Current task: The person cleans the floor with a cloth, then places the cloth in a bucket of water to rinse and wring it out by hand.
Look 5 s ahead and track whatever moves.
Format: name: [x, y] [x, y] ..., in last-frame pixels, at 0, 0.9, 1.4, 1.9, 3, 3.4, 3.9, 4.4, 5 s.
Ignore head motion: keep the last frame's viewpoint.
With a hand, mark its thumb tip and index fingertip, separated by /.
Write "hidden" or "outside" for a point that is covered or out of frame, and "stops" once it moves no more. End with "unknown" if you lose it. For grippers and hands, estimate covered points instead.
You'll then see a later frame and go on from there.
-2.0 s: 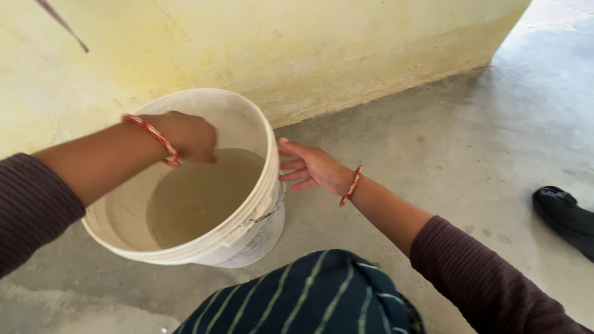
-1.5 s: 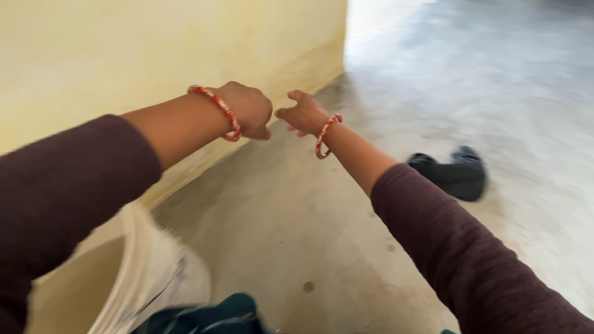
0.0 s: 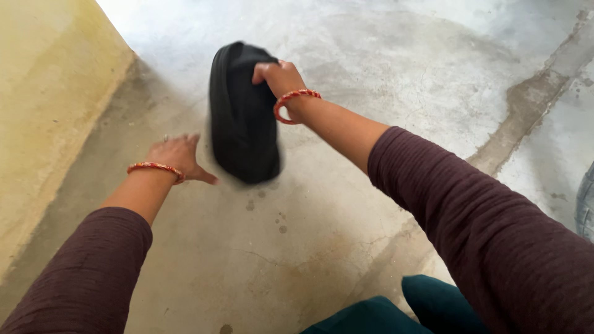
black cloth: [243, 116] [252, 134] [260, 111] [284, 121] [299, 122] [290, 113] [229, 84] [276, 54] [317, 51]
left hand: [214, 184]/[194, 140] [205, 51]/[207, 57] [279, 42]/[285, 47] [229, 158]/[213, 135] [226, 167]/[190, 121] [209, 164]/[185, 123] [204, 152]/[168, 119] [216, 116]/[192, 86] [223, 94]/[188, 68]
right hand: [255, 74]/[261, 71] [280, 90]/[317, 115] [258, 37]/[248, 46] [288, 97]/[315, 73] [290, 137]/[296, 111] [274, 119]/[281, 93] [225, 129]/[207, 110] [270, 71]/[266, 54] [298, 46]/[309, 35]

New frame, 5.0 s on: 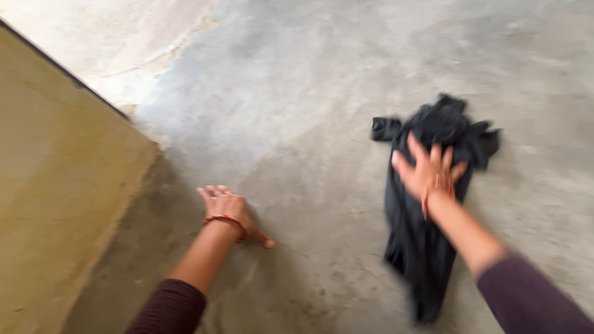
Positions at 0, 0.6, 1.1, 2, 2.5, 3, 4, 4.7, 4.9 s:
black cloth: [429, 190] [243, 140] [185, 246] [444, 181] [263, 178] [262, 248] [267, 221] [272, 197] [254, 207]
left hand: [270, 249]/[227, 190] [256, 247]/[220, 189] [135, 316]/[130, 287] [223, 312]/[167, 266] [230, 306]/[190, 281] [218, 326]/[173, 278] [217, 325]/[180, 295] [222, 317]/[183, 300] [223, 317]/[184, 268]
right hand: [393, 158]/[411, 136] [204, 168]/[201, 143] [164, 312]/[148, 291] [431, 170]/[439, 153] [225, 200]/[221, 177] [269, 285]/[242, 273] [260, 263]/[244, 239] [253, 201]/[251, 188] [230, 238]/[221, 219]

